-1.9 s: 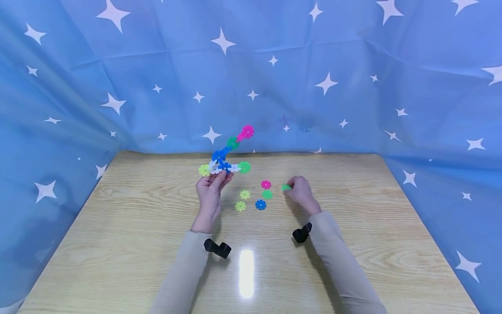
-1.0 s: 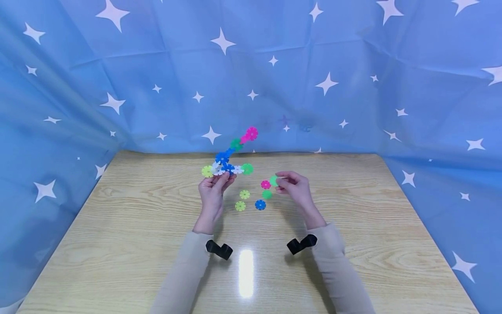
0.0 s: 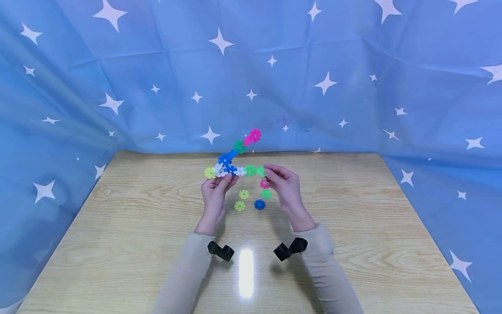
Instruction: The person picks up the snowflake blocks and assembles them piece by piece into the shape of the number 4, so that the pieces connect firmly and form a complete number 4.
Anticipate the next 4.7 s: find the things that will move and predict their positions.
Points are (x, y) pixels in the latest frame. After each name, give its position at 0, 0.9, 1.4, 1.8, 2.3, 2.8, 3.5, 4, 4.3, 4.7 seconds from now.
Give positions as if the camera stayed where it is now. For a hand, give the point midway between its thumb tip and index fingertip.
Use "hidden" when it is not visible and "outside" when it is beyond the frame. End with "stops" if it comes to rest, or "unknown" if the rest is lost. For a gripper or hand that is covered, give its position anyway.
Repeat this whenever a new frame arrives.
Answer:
multicolored snowflake block assembly: (231, 169) (230, 169) (230, 170) (223, 176) (221, 176) (222, 180) (212, 174) stops
green snowflake block: (261, 171) (258, 172) (259, 172) (252, 176) (252, 173) (251, 175) (242, 171) stops
left hand: (236, 173) (235, 173) (239, 176) (246, 180) (245, 178) (245, 180) (236, 176) stops
right hand: (271, 168) (269, 168) (269, 169) (262, 172) (260, 171) (257, 173) (269, 172) (273, 180) stops

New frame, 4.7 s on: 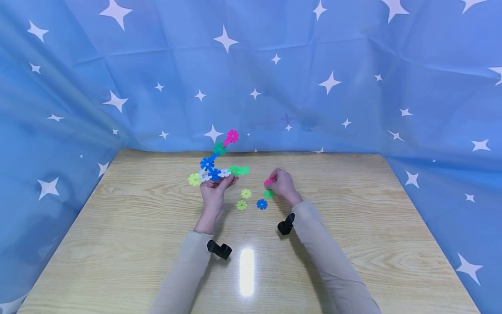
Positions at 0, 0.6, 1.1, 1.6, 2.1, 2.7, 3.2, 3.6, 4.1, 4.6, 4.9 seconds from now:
pink snowflake block: (270, 181) (265, 176) (260, 172) (258, 172) (258, 176) stops
right hand: (275, 183) (274, 173) (270, 170) (268, 171) (266, 176) (264, 178) (263, 178) (261, 178) (264, 173) (264, 174) (263, 176)

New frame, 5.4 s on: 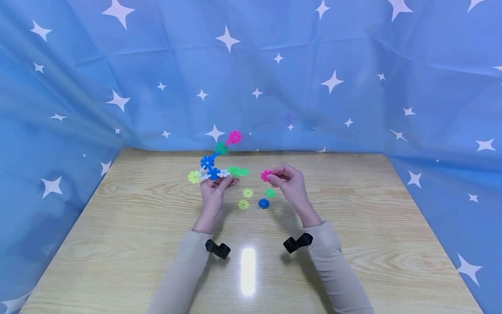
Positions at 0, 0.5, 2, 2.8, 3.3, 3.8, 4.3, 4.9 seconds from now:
multicolored snowflake block assembly: (214, 174) (211, 174) (215, 172) (218, 175) (220, 175) (224, 175) (223, 175) (223, 180)
pink snowflake block: (267, 176) (283, 190) hidden hidden hidden hidden hidden (283, 190)
green snowflake block: (271, 193) (271, 193) (263, 187) (259, 174) stops
right hand: (275, 175) (291, 190) (271, 182) (269, 171) (268, 173) (271, 171) (270, 170) (275, 170)

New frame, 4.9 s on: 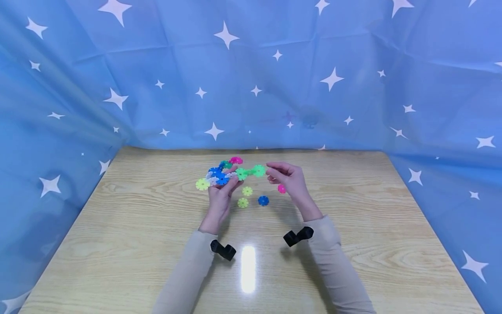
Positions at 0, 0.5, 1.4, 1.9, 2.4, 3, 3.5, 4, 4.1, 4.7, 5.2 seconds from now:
green snowflake block: (250, 172) (248, 170) (249, 168) (251, 168) (249, 166) (251, 166) (246, 163) stops
pink snowflake block: (282, 188) (283, 188) (276, 193) (255, 179) (250, 178) (250, 176) (244, 176) stops
green snowflake block: (259, 170) (256, 167) (256, 165) (258, 165) (257, 163) (258, 163) (253, 161) stops
yellow snowflake block: (242, 202) (242, 202) (242, 202) (242, 202) (242, 202) (242, 202) (242, 202) (242, 202) (242, 203) (244, 206) (250, 191)
right hand: (275, 168) (290, 189) (283, 191) (265, 183) (261, 183) (256, 180) (254, 192) (249, 204) (248, 205) (250, 206) (260, 190)

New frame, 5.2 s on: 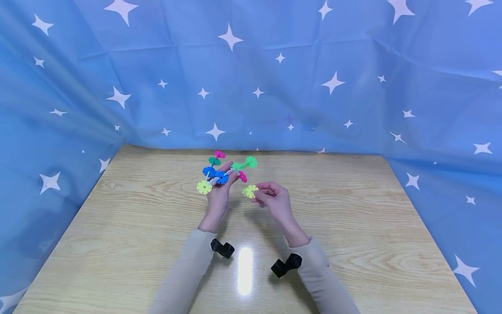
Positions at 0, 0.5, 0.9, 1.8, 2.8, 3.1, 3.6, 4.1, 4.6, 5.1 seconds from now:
green snowflake block: (245, 165) (245, 166) (244, 164) (245, 166) (252, 168) (251, 168) (249, 167) (249, 168) (251, 170) (255, 171)
green snowflake block: (251, 162) (251, 163) (250, 162) (251, 162) (261, 166) (261, 166) (258, 165) (259, 166) (261, 168) (262, 171)
yellow snowflake block: (251, 191) (252, 187) (250, 187) (251, 184) (248, 186) (245, 186) (242, 183) (242, 184) stops
blue snowflake block: hidden hidden hidden hidden hidden hidden (263, 201) (264, 200) (276, 169) (257, 161)
left hand: (240, 168) (241, 168) (240, 168) (243, 170) (246, 174) (245, 173) (241, 173) (241, 174) (245, 176) (246, 176)
right hand: (261, 190) (261, 187) (261, 188) (260, 186) (254, 190) (257, 191) (268, 201) (271, 199) (285, 166) (264, 158)

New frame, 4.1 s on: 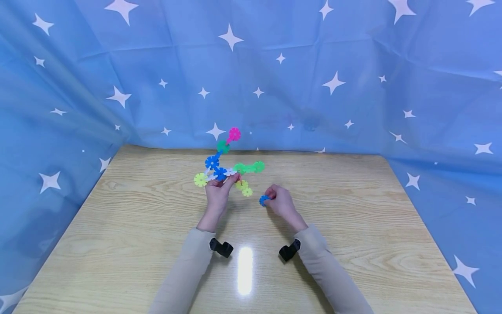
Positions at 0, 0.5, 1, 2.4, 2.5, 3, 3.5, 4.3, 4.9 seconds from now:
multicolored snowflake block assembly: (220, 174) (222, 175) (228, 176) (229, 177) (230, 176) (228, 176) (231, 177) (233, 175) (220, 176)
blue snowflake block: (264, 200) (277, 169) (257, 162) (246, 164) (246, 163) (247, 163) (250, 166) (253, 167) (239, 166)
left hand: (242, 174) (245, 176) (247, 176) (249, 177) (249, 177) (249, 177) (251, 179) (253, 178) (239, 179)
right hand: (271, 199) (285, 167) (265, 158) (252, 167) (252, 166) (255, 169) (257, 169) (260, 170) (262, 175)

